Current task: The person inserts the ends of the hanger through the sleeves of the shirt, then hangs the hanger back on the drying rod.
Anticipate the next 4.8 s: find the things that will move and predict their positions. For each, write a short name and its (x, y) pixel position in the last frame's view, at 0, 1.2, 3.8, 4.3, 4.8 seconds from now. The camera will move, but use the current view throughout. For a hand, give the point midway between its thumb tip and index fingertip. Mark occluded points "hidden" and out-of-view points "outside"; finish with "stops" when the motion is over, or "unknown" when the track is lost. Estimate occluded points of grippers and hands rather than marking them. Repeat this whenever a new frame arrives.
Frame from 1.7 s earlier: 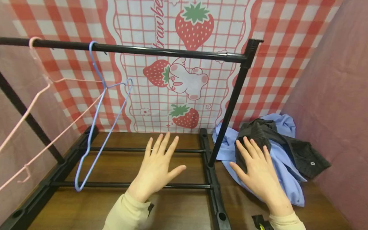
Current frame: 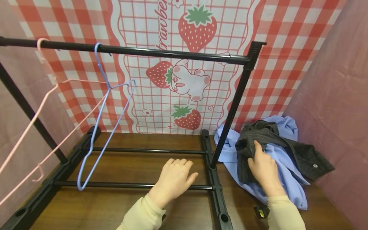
dark gray pinstriped shirt: (277, 142) (250, 154) hidden hidden (202, 184)
left hand: (198, 169) (228, 174) unknown
right hand: (257, 148) (226, 167) unknown

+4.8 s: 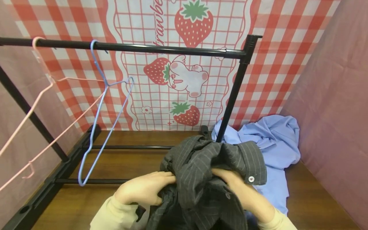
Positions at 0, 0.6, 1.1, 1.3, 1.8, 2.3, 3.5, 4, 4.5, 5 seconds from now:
dark gray pinstriped shirt: (201, 179) (193, 182) (193, 182) (186, 185) (176, 185) (171, 186) (181, 188) stops
left hand: (178, 192) (186, 161) (192, 168) (179, 160) (164, 149) (154, 142) (162, 148) (161, 149) (157, 152) (163, 146)
right hand: (210, 177) (190, 183) unknown

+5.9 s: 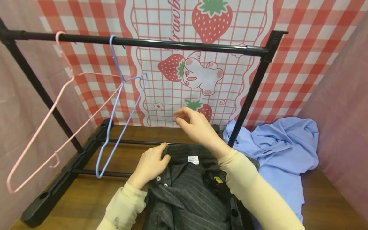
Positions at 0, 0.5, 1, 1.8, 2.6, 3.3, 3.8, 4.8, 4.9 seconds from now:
blue wire hanger: (122, 102) (122, 102) (122, 102) (129, 107) (166, 104) (177, 105) (191, 114) (192, 137) (192, 138)
left hand: (172, 148) (173, 152) (173, 160) (171, 162) (172, 162) (171, 160) (167, 152) (155, 144) (154, 144)
right hand: (179, 116) (158, 101) (138, 96) (131, 94) (163, 95) (192, 96) (201, 100) (199, 132) (200, 134)

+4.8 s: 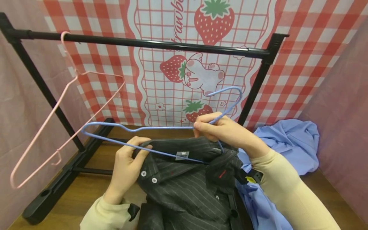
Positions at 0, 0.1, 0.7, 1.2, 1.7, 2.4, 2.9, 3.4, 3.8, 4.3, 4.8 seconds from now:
dark gray pinstriped shirt: (187, 188) (187, 188) (187, 189) (186, 190) (188, 193) (185, 196) (184, 192) (187, 187) (188, 190) (194, 188) (197, 190)
blue wire hanger: (193, 137) (193, 139) (198, 145) (203, 155) (196, 153) (181, 162) (198, 151) (214, 135) (207, 152) (208, 152) (205, 149)
left hand: (156, 144) (155, 143) (147, 142) (143, 142) (151, 152) (154, 163) (148, 153) (140, 146) (139, 144) (142, 145) (173, 145)
right hand: (200, 132) (200, 134) (208, 142) (219, 153) (207, 143) (181, 145) (203, 139) (220, 124) (215, 145) (212, 150) (202, 146)

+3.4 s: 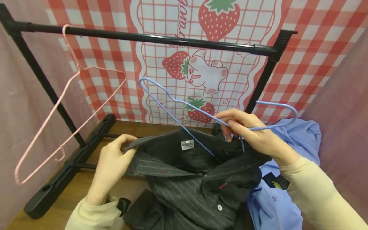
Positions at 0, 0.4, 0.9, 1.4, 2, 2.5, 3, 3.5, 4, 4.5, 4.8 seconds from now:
dark gray pinstriped shirt: (190, 185) (191, 188) (197, 187) (200, 188) (201, 183) (201, 180) (199, 179) (200, 182) (203, 176) (208, 168) (212, 158)
blue wire hanger: (219, 133) (211, 150) (212, 151) (210, 147) (214, 131) (201, 119) (197, 115) (202, 119) (213, 113) (229, 101) (241, 87)
left hand: (143, 143) (142, 141) (144, 142) (177, 143) (168, 137) (154, 127) (150, 123) (153, 125) (139, 129) (145, 139) (146, 151)
right hand: (225, 122) (219, 143) (216, 149) (206, 144) (219, 122) (252, 119) (260, 135) (257, 135) (271, 135) (288, 125) (299, 117)

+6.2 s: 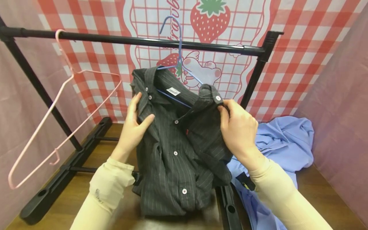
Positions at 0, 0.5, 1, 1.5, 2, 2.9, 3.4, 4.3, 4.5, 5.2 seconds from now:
dark gray pinstriped shirt: (178, 141) (169, 148) (160, 141) (156, 142) (159, 144) stops
blue wire hanger: (178, 75) (162, 87) (158, 89) stops
light blue shirt: (276, 153) (276, 153) (276, 153) (276, 153) (276, 153) (276, 153) (276, 153) (271, 165) (269, 165) hidden
left hand: (152, 105) (158, 113) (164, 137) (154, 146) (156, 149) (158, 158) (196, 173) (236, 185) (239, 182) (239, 169)
right hand: (224, 105) (202, 116) (191, 126) (185, 136) (190, 143) (252, 146) (264, 157) (267, 165) (267, 164) (263, 164)

